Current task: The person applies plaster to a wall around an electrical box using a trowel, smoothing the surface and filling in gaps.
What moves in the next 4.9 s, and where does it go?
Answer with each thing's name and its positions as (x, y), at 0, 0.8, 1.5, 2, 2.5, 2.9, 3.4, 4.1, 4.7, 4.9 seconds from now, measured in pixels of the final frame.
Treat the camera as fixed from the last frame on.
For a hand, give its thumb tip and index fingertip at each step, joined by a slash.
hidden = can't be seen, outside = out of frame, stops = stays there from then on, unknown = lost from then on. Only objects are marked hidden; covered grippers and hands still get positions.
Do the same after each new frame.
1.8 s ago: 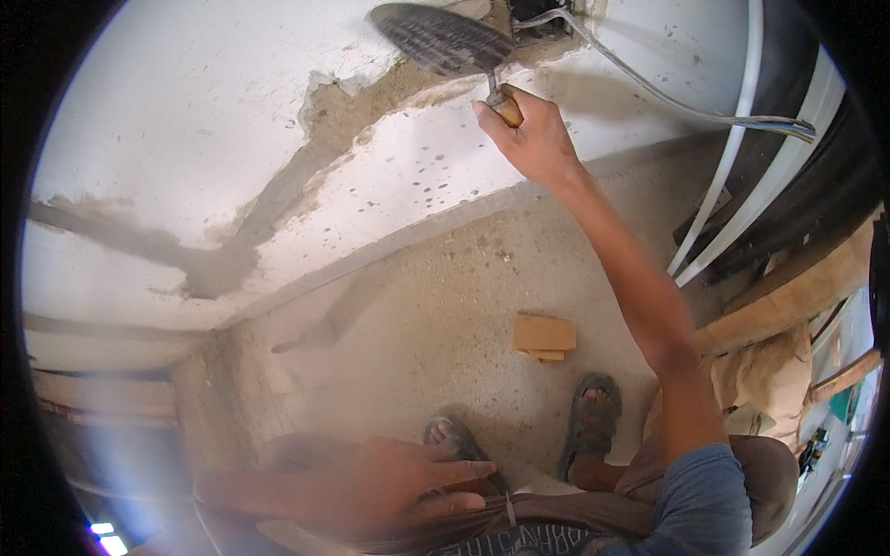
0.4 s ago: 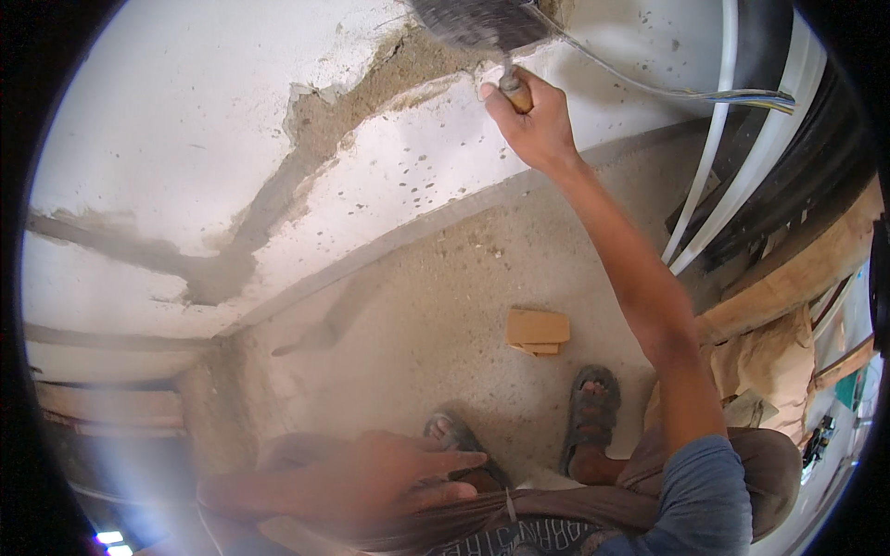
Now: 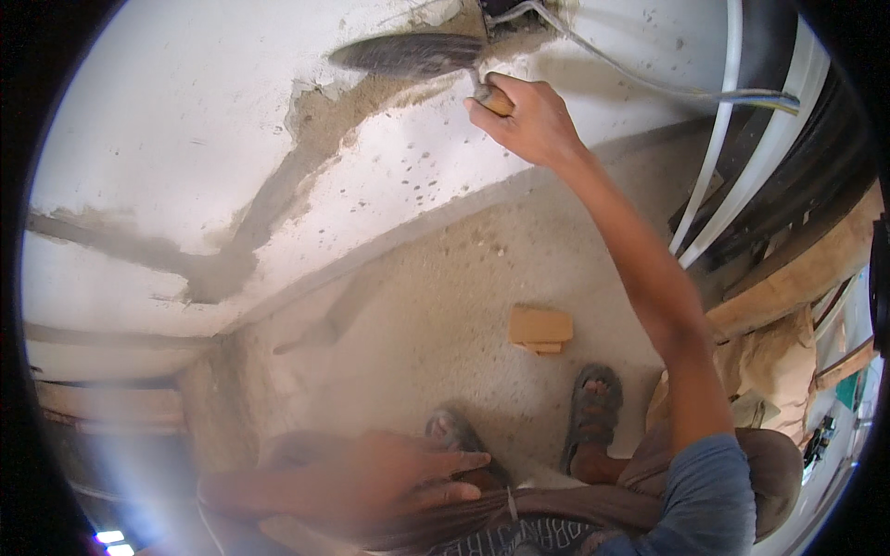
metal trowel with wooden handle: (428, 58) (439, 125) (483, 116) (460, 119) (395, 167) (423, 166) (363, 105) (342, 99) (338, 91) (334, 114)
left hand: (471, 502)/(487, 462) (462, 511)/(480, 468) (470, 514)/(493, 468) (470, 500)/(484, 456) (480, 508)/(492, 463) (473, 512)/(485, 458) (464, 524)/(480, 468) outside/(467, 518) outside/(472, 522) outside/(474, 523)
right hand: (473, 95)/(494, 87) (438, 180)/(444, 195) (457, 183)/(460, 201) (447, 180)/(451, 196) (404, 226)/(424, 222) (422, 237)/(420, 240) (399, 164)/(422, 170) (399, 133)/(433, 117) (391, 136)/(425, 110) (389, 137)/(420, 111)

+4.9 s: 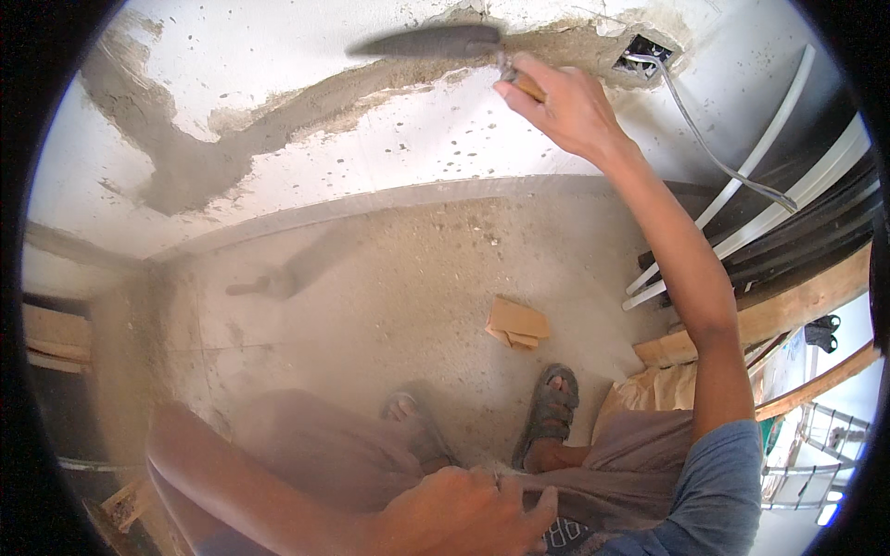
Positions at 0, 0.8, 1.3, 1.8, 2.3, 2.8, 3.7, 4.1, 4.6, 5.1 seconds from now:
metal trowel with wooden handle: (445, 44) (475, 48) (507, 26) (465, 13) (409, 57) (378, 73) (369, 56) (363, 67) (332, 84) (382, 45)
left hand: (519, 543)/(539, 496) (513, 546)/(525, 501) (532, 545)/(541, 500) (525, 531)/(531, 505) (529, 542)/(526, 523) (514, 551)/(510, 548) outside/(528, 555) outside outside outside
right hand: (497, 93)/(524, 86) (515, 95)/(541, 98) (522, 94)/(543, 95) (496, 85)/(520, 85) (446, 113)/(477, 111) (427, 111)/(456, 100) (404, 114)/(439, 105) (399, 118)/(430, 99) (383, 121)/(421, 107) (401, 122)/(427, 125)

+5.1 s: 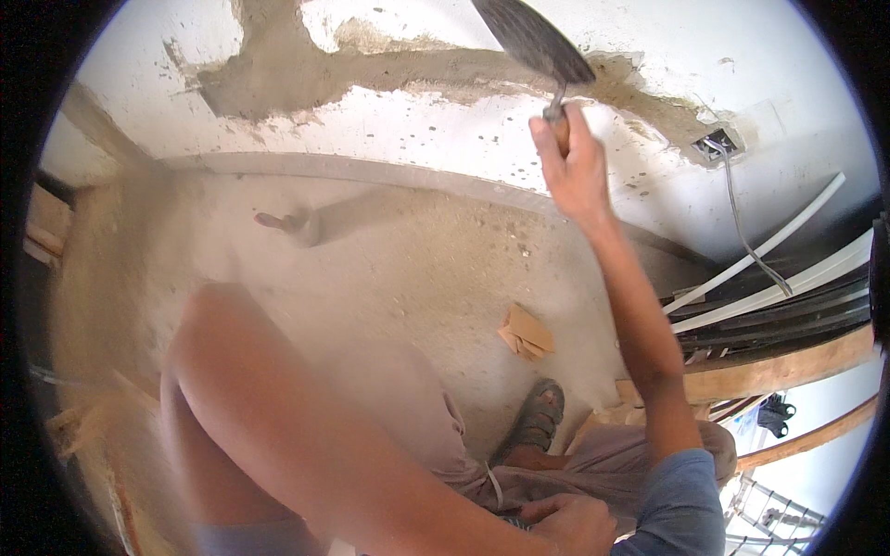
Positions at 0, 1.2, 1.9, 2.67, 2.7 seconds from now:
metal trowel with wooden handle: (542, 49) (543, 68) (478, 65) (520, 70) (544, 79)
left hand: outside/(527, 552) outside/(537, 549) stops
right hand: (533, 122)/(545, 133) (495, 128)/(507, 130) (465, 124)/(480, 132) (476, 129)/(487, 137) (485, 128)/(494, 136)

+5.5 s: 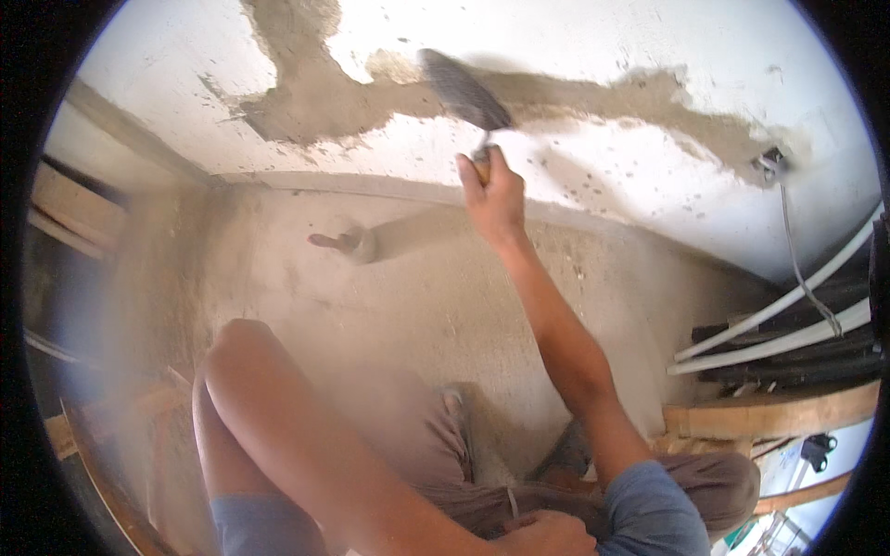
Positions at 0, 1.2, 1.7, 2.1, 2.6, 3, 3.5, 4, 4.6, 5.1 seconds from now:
metal trowel with wooden handle: (470, 99) (498, 116) (520, 127) (418, 160) (518, 223) (542, 148) (510, 157) (494, 157) (487, 238) (563, 154)
right hand: (472, 160)/(481, 165) (466, 163)/(473, 177) (444, 165)/(454, 177) (429, 201)/(446, 204) (519, 278)/(525, 276) (513, 186)/(518, 191) (475, 201)/(480, 210) (475, 204)/(484, 206) (475, 286)/(479, 287) (543, 205)/(545, 214)

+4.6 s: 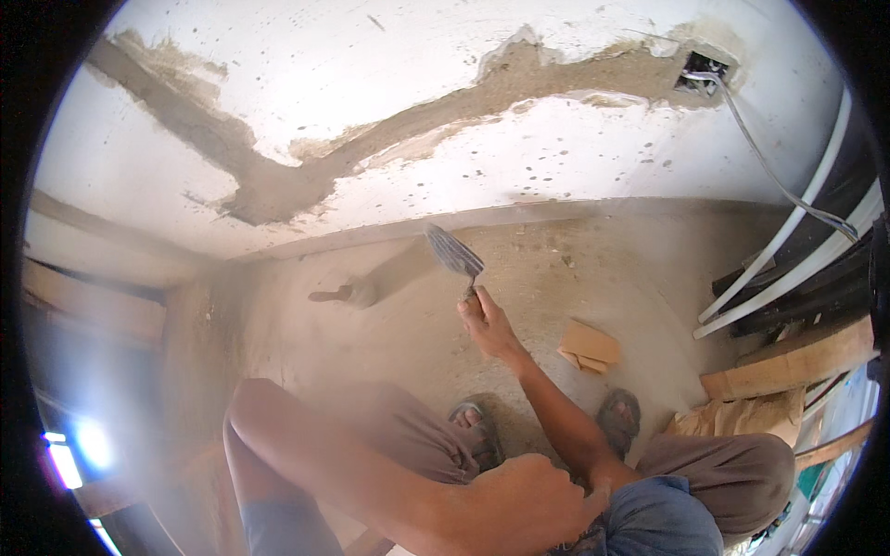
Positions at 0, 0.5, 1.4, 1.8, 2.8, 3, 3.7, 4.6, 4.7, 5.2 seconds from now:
metal trowel with wooden handle: (458, 256) (490, 156) (507, 164) (479, 190) (379, 219) (428, 185) (469, 247) (491, 165) (490, 157) (442, 171)
left hand: (543, 521)/(582, 489) (562, 534)/(595, 486) (576, 534)/(607, 477) (555, 527)/(586, 490) (542, 541)/(576, 515) (537, 547)/(574, 511) (513, 335)/(513, 310) (486, 230)/(486, 221) (476, 228)/(478, 218) (439, 235)/(443, 229)
right hand: (457, 304)/(465, 303) (486, 211)/(496, 218) (460, 232)/(469, 234) (476, 241)/(481, 244) (401, 248)/(413, 244) (410, 240)/(420, 244) (469, 301)/(473, 294) (466, 226)/(462, 228) (457, 221)/(454, 225) (420, 235)/(424, 235)

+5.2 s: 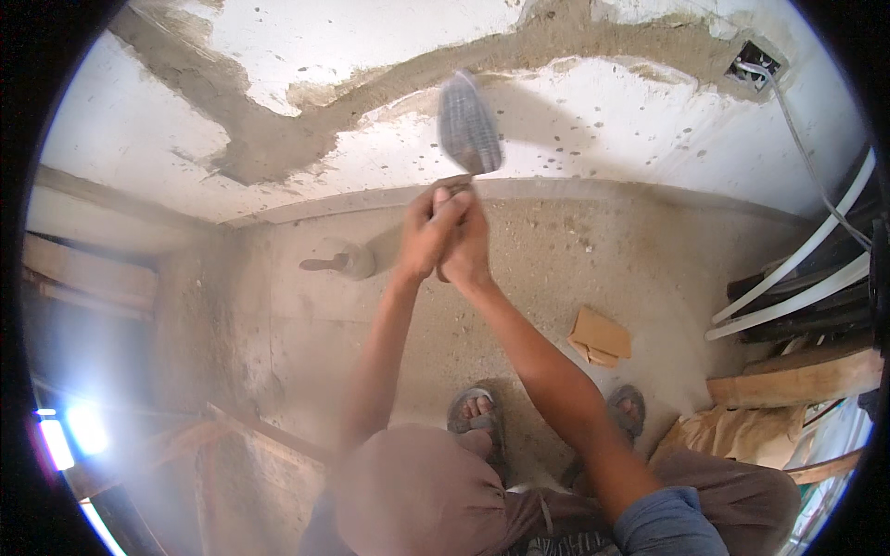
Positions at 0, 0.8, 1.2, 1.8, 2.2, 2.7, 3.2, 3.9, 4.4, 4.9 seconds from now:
metal trowel with wooden handle: (469, 133) (475, 136) (405, 164) (402, 153) (416, 143) (396, 184) (539, 170) (555, 48) (583, 35) (516, 56)
left hand: (459, 203)/(463, 198) (476, 201)/(476, 190) (428, 207)/(436, 199) (428, 197)/(438, 188) (432, 194)/(442, 189) (425, 210)/(439, 201) (539, 243)/(529, 213) (517, 280)/(525, 274) (483, 233)/(495, 220) (494, 152)/(466, 122)
right hand: (438, 201)/(441, 203) (454, 198)/(456, 197) (412, 211)/(421, 208) (413, 205)/(422, 204) (418, 203)/(428, 202) (421, 223)/(432, 208) (522, 233)/(524, 228) (552, 120)/(556, 143) (549, 107)/(543, 130) (498, 129)/(501, 145)

